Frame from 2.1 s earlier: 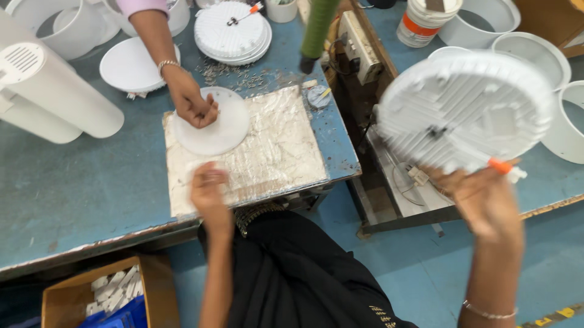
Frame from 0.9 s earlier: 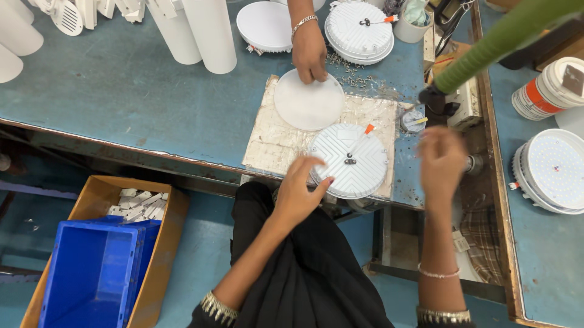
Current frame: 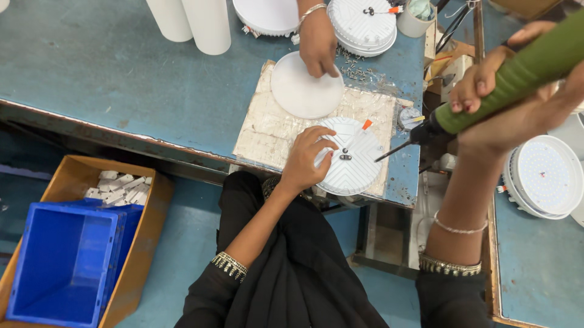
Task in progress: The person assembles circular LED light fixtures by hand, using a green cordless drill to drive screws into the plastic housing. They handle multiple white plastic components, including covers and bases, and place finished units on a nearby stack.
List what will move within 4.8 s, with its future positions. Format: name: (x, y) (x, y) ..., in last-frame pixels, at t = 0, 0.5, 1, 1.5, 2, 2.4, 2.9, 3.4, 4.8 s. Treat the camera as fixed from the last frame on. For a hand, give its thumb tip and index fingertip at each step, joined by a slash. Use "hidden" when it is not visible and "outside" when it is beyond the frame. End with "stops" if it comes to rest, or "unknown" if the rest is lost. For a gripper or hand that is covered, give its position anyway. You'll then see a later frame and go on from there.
green electric screwdriver: (520, 75) (463, 88) (452, 81) (437, 86) (444, 85) (454, 86) (442, 82) (438, 85) (445, 83)
left hand: (330, 155)/(334, 149) (343, 164)/(340, 156) stops
right hand: outside/(506, 63) (498, 110)/(437, 90) (492, 110)/(427, 89) (474, 116)/(420, 90) (407, 101)/(412, 93) (421, 93)/(429, 85) (412, 90)/(422, 87) (414, 90)/(422, 86) (406, 84)/(421, 83)

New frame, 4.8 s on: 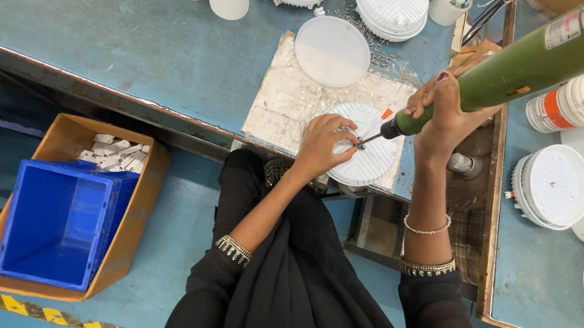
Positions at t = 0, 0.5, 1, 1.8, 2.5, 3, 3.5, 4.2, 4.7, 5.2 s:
green electric screwdriver: (497, 77) (498, 73) (507, 78) (497, 83) (503, 71) (505, 68) (539, 57) (481, 47) (402, 40) (399, 43)
small black cable clamp: (360, 146) (359, 146) (359, 146) (360, 146) (360, 146) (359, 147) (359, 144) (300, 129) stops
left hand: (353, 152)/(353, 145) (353, 152)/(352, 146) (353, 150)/(353, 146) (353, 151)/(352, 146) (353, 151)/(353, 147) (354, 151)/(354, 147) (352, 149)/(352, 144) (295, 132)/(293, 127) (297, 135)/(295, 129) (298, 135)/(295, 131)
right hand: (443, 75)/(459, 76) (445, 71)/(464, 69) (468, 70)/(474, 78) (451, 77)/(461, 79) (452, 71)/(457, 80) (446, 72)/(458, 72) (471, 65)/(479, 70) (515, 81)/(431, 65) (418, 77)/(364, 56) (424, 72)/(363, 56)

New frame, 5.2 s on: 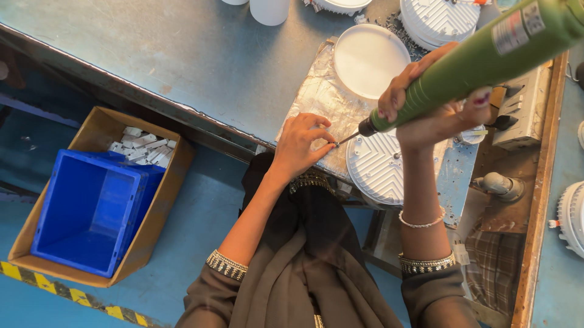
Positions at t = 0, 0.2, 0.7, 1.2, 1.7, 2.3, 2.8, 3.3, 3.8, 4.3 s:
green electric screwdriver: (465, 68) (464, 73) (457, 66) (476, 65) (522, 102) (504, 106) (480, 92) (470, 93) (454, 87) (515, 95)
right hand: (494, 103)/(419, 77) (505, 108)/(418, 81) (490, 109)/(404, 80) (512, 92)/(423, 77) (560, 134)/(461, 106) (547, 134)/(450, 98) (510, 119)/(426, 89) (493, 125)/(419, 94) (475, 118)/(409, 91) (549, 119)/(462, 90)

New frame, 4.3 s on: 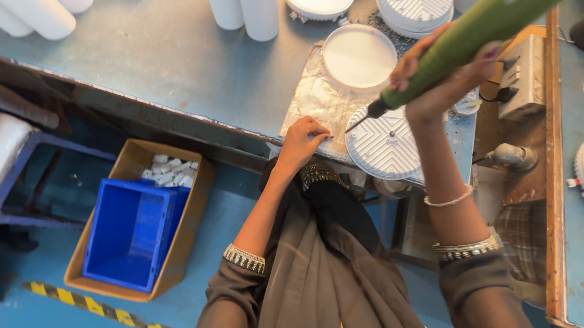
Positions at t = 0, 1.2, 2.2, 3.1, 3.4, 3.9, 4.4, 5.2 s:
round white LED light fixture with orange connector: (387, 139) (393, 139) (398, 130) (392, 132) stops
green electric screwdriver: (461, 44) outside stops
small black cable clamp: (329, 136) (381, 123) (382, 122) (390, 131) stops
left hand: (326, 137)/(327, 132) (374, 125)/(374, 122) (375, 123)/(377, 120) (396, 139)/(394, 132) (394, 146)/(392, 124) (388, 142)/(389, 128) (384, 136)/(387, 132) (388, 138)/(386, 134)
right hand: (501, 61)/(427, 55) (391, 135)/(397, 131) (387, 164)/(390, 139) (398, 141)/(400, 136) (399, 140)/(400, 133) (399, 143)/(395, 137) (404, 139)/(398, 135) (399, 140)/(395, 135)

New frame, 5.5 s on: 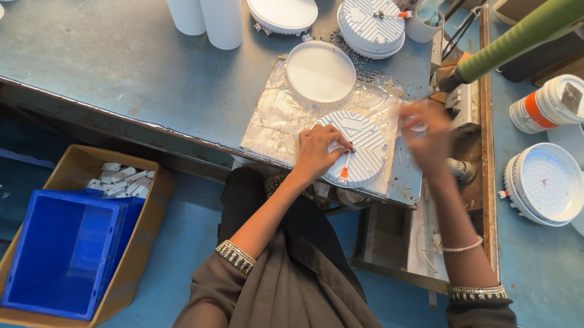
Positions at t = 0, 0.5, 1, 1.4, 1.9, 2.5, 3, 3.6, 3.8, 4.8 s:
green electric screwdriver: (520, 36) (479, 12) (475, 65) (453, 63) (441, 68) (449, 72) (444, 75) (447, 70) (441, 67) (421, 61)
left hand: (347, 152)/(348, 149) (347, 152)/(348, 149) (347, 153)/(348, 150) (347, 152)/(348, 150) (348, 153)/(348, 151) (348, 152)/(348, 150) (348, 154)/(348, 150) (347, 155)/(346, 149) (347, 156)/(346, 149) (322, 130)/(336, 116)
right hand: (408, 123)/(405, 116) (529, 18)/outside (527, 89)/(457, 79) (494, 109)/(434, 90) (492, 113)/(431, 93) (499, 100)/(438, 88) (478, 105)/(427, 87) (490, 98)/(432, 83) (485, 97)/(426, 86) (470, 99)/(412, 83)

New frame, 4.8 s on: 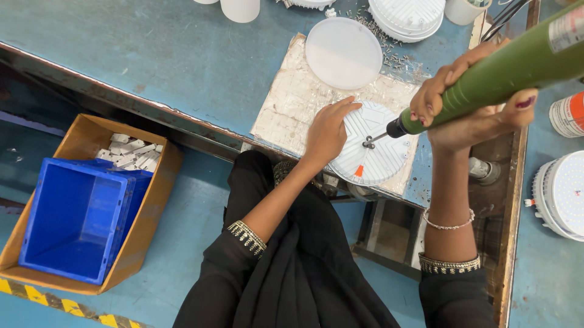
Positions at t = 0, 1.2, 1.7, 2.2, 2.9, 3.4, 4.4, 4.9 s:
round white LED light fixture with orange connector: (368, 143) (368, 143) (368, 144) (368, 143) (368, 143) (369, 143) (370, 147) (399, 135)
green electric screwdriver: (502, 75) (528, 70) (506, 85) (530, 66) (519, 67) (505, 71) outside outside
left hand: (340, 121)/(357, 106) (339, 121)/(356, 110) (339, 122)/(357, 110) (338, 121)/(356, 109) (339, 119)/(355, 110) (339, 121)/(356, 110) (365, 179)/(376, 171) (368, 81)/(379, 92)
right hand: (530, 109)/(454, 81) (556, 105)/(469, 83) (521, 118)/(444, 97) (561, 104)/(467, 84) (552, 108)/(459, 82) (531, 112)/(448, 83) outside (462, 172)/(465, 153)

